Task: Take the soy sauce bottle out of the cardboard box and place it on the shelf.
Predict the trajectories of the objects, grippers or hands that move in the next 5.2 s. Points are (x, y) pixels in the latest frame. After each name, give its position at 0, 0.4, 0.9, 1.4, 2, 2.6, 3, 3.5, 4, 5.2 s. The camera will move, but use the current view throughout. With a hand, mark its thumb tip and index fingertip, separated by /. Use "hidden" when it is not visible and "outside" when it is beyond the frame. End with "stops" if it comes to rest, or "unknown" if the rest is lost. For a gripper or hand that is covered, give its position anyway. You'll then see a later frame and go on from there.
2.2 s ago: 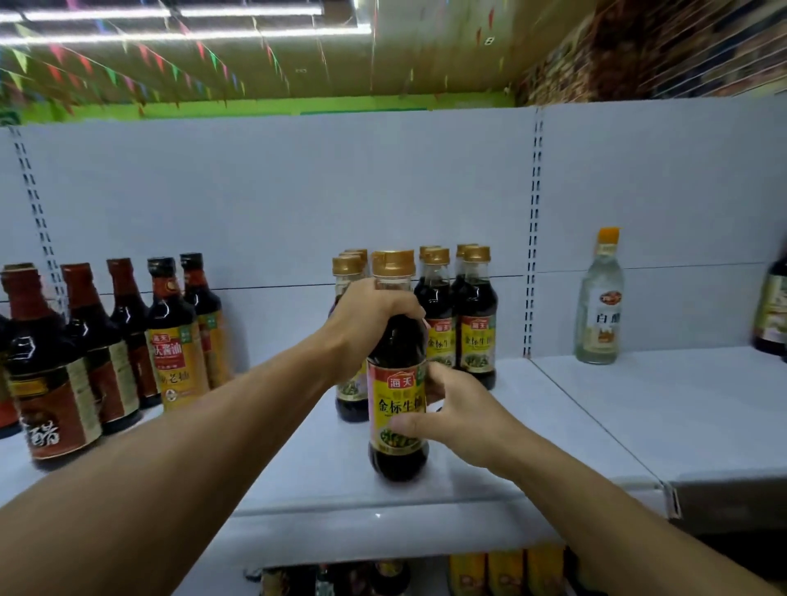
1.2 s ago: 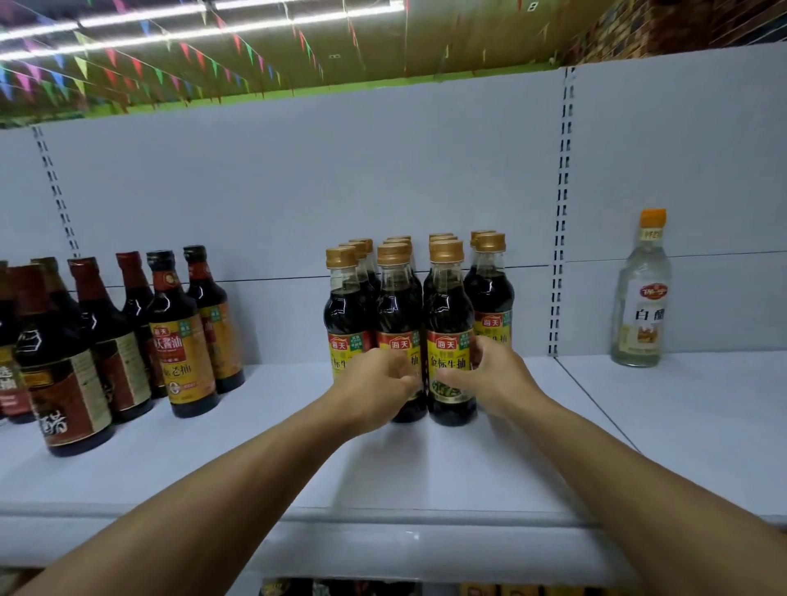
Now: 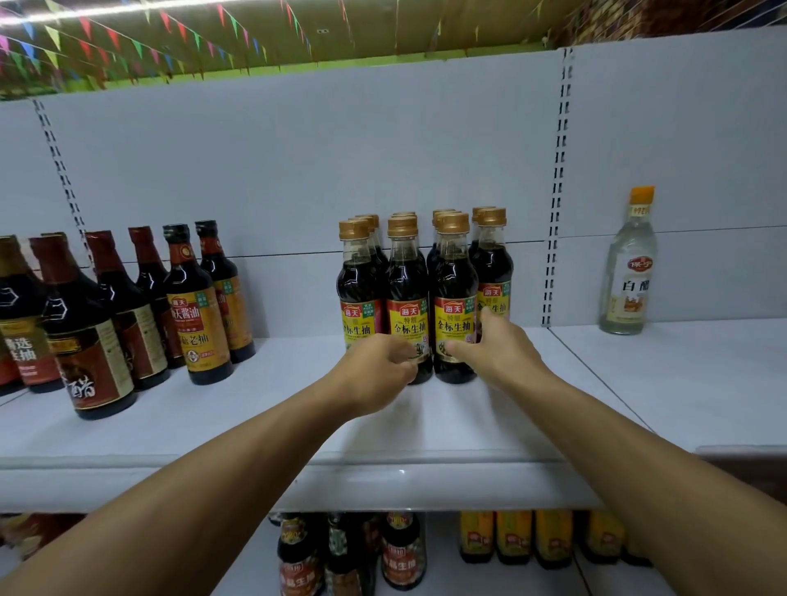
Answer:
left hand: (410, 360)/(416, 366) (388, 401)/(395, 379) (306, 502)/(326, 461) outside outside outside outside outside outside outside
right hand: (443, 342)/(462, 328) (399, 362)/(413, 350) (309, 472)/(346, 416) outside outside outside outside outside outside outside

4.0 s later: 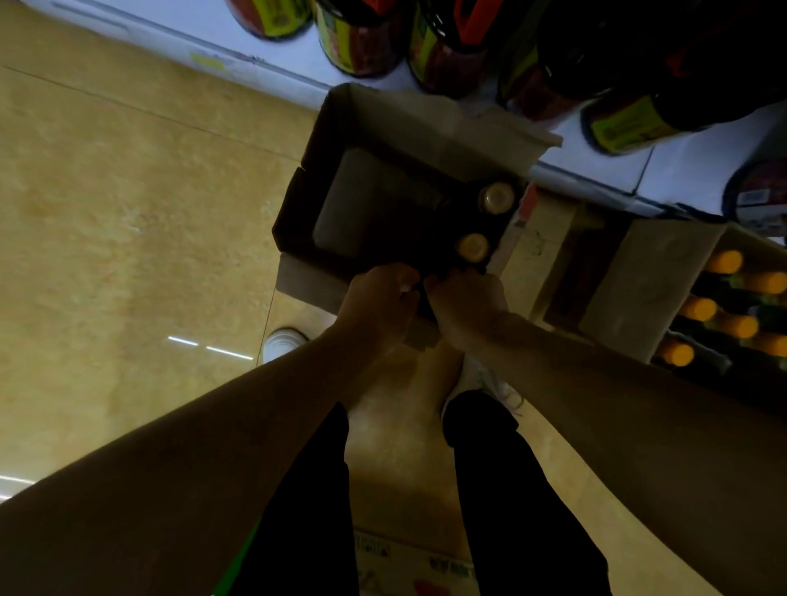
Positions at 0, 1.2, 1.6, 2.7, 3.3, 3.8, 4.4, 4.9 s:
gold-capped soy sauce bottle with yellow label: (433, 299) (460, 255) hidden hidden hidden hidden hidden hidden
left hand: (404, 292)/(419, 277) (455, 250)/(453, 190) unknown
right hand: (442, 301)/(435, 279) (433, 242)/(447, 187) unknown

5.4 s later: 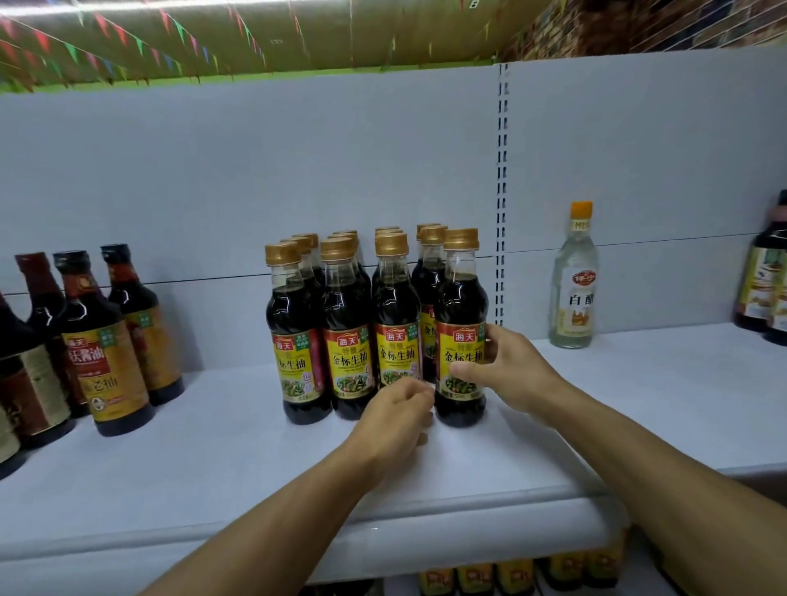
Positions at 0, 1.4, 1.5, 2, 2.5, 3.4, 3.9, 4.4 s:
gold-capped soy sauce bottle with yellow label: (461, 329) (445, 320) stops
left hand: (428, 389)/(441, 393) (427, 422)/(427, 392) (424, 427)/(424, 394) (319, 498)/(343, 470) outside outside outside outside
right hand: (448, 370)/(455, 338) (440, 373)/(480, 326) (436, 382)/(460, 344) (311, 470)/(367, 383) outside outside outside outside

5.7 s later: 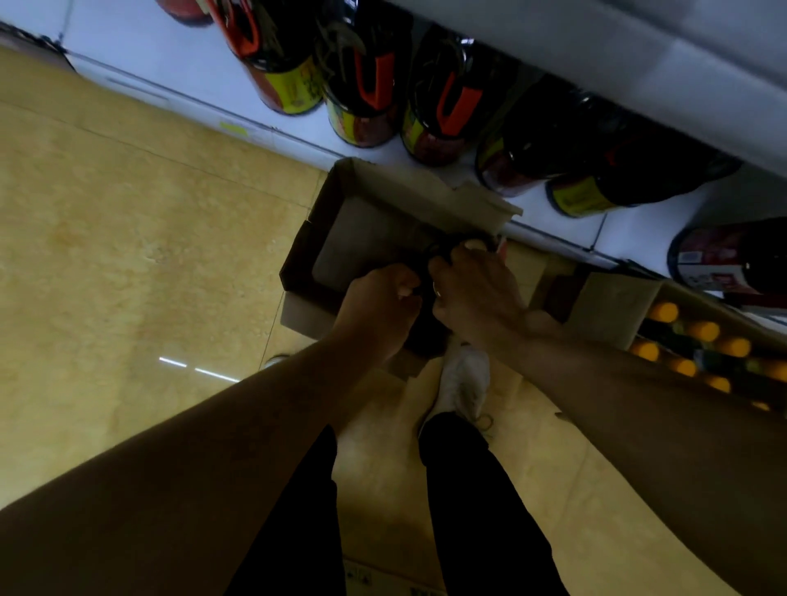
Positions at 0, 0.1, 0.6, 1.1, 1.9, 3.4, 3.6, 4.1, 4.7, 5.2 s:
gold-capped soy sauce bottle with yellow label: (433, 301) (429, 298) (470, 227) hidden hidden hidden hidden hidden hidden hidden
left hand: (410, 294)/(417, 279) (416, 285)/(421, 271) (505, 259)/(507, 154) unknown
right hand: (440, 286)/(436, 267) (439, 282)/(437, 262) (542, 207)/(567, 137) unknown

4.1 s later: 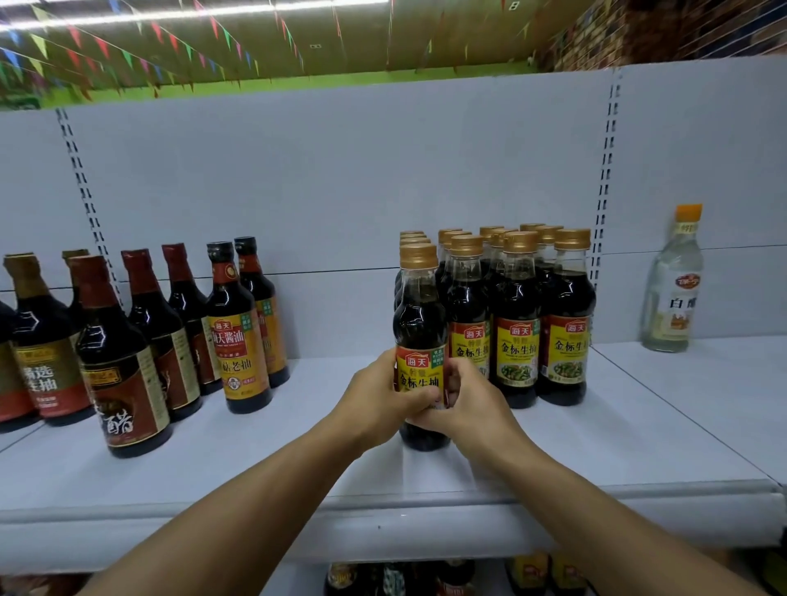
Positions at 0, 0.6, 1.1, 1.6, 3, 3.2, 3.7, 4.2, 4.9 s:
gold-capped soy sauce bottle with yellow label: (421, 348) (422, 343) (426, 344) (436, 343) stops
left hand: (437, 388)/(427, 355) (437, 405)/(432, 366) (438, 401)/(431, 375) (433, 416)/(418, 382) outside outside outside outside outside
right hand: (401, 416)/(426, 370) (410, 416)/(421, 378) (419, 413)/(422, 363) (437, 428)/(443, 385) outside outside outside outside outside

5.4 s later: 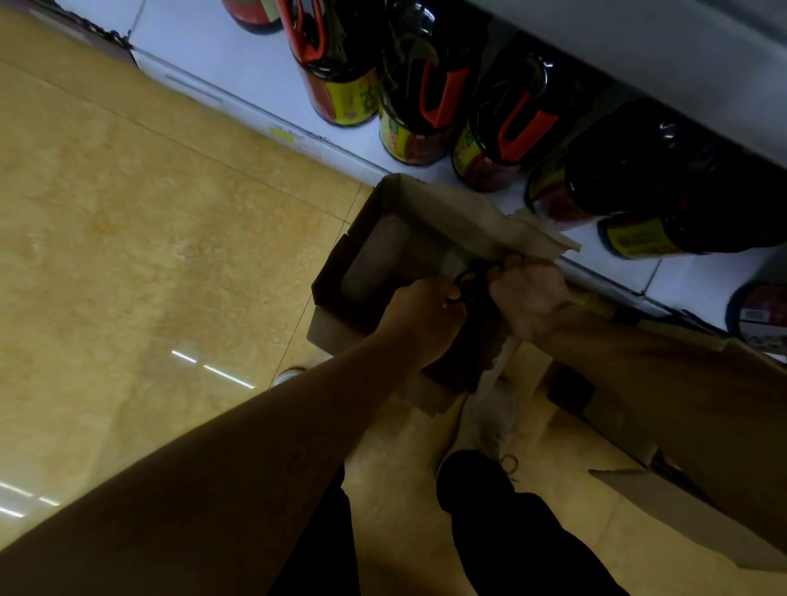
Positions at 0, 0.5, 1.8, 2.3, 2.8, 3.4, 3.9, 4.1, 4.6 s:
left hand: (459, 299)/(458, 290) (500, 286)/(503, 244) unknown

